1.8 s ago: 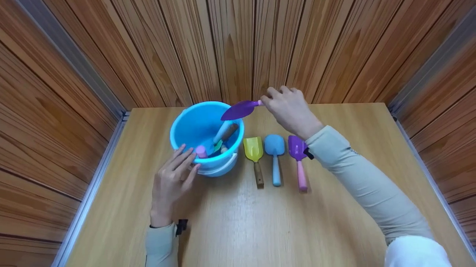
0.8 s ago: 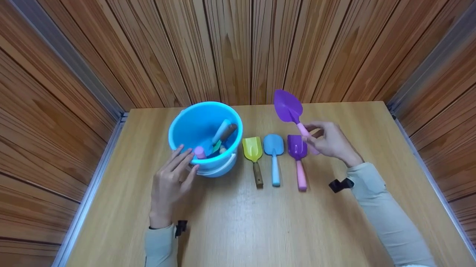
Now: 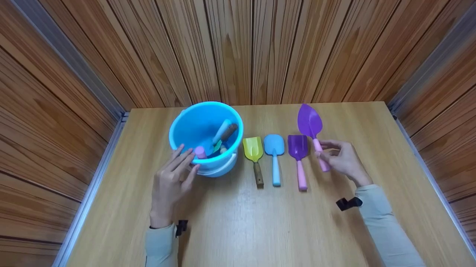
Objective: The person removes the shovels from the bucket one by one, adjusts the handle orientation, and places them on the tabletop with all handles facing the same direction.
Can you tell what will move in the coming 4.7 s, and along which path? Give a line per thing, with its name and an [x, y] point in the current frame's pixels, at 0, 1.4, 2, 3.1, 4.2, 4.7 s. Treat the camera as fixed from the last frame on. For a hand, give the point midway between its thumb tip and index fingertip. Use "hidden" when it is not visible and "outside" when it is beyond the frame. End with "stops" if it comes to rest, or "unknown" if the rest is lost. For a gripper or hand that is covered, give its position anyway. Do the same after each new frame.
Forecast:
purple pointed shovel with pink handle: [314, 136] [321, 156] [322, 157] [312, 165] stops
light blue triangular shovel: [219, 135] [219, 135] [219, 135] [219, 135] [210, 143] [210, 142]
right hand: [322, 149] [330, 164] [329, 166] [291, 137] [216, 138] [219, 142]

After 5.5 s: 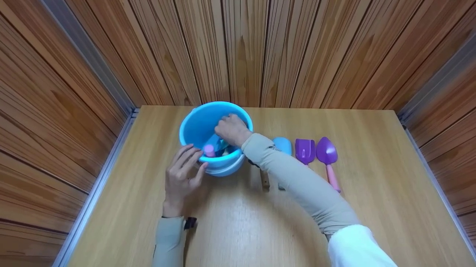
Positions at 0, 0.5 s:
light blue triangular shovel: [218, 140] [221, 121]
right hand: [226, 136] [240, 121]

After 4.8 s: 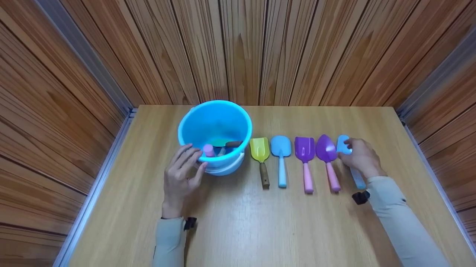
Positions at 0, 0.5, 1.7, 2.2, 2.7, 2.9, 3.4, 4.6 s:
purple square shovel with pink handle: [209, 151] [209, 151] [209, 151] [211, 148] [218, 148] [218, 148] [215, 154] [228, 131]
right hand: [343, 149] [305, 127] [206, 153] [210, 151] [215, 145] [218, 146] [220, 148] [252, 123]

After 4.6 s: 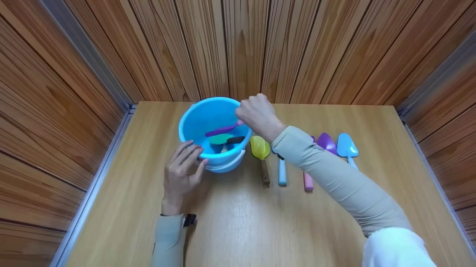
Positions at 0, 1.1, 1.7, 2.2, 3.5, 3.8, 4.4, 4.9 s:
purple square shovel with pink handle: [229, 128] [248, 124] [281, 129] [322, 139] [378, 154] [377, 155] stops
right hand: [253, 120] [269, 123] [303, 127] [334, 153] [377, 166] [376, 168] stops

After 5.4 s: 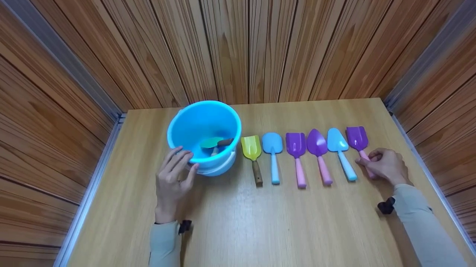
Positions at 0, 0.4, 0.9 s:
right hand: [366, 159] [358, 143] [308, 112]

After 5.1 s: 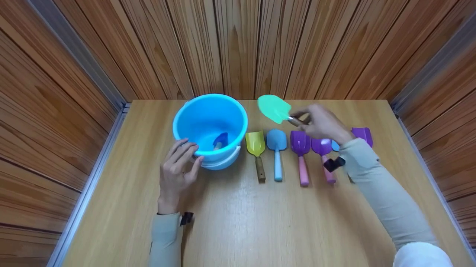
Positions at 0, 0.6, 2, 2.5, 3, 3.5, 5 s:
green shovel with wooden handle: [286, 117] [338, 123] [385, 151] [384, 152] [386, 152] [386, 153] [384, 142]
right hand: [297, 123] [345, 131] [389, 159] [388, 160] [389, 156] [388, 158] [327, 110]

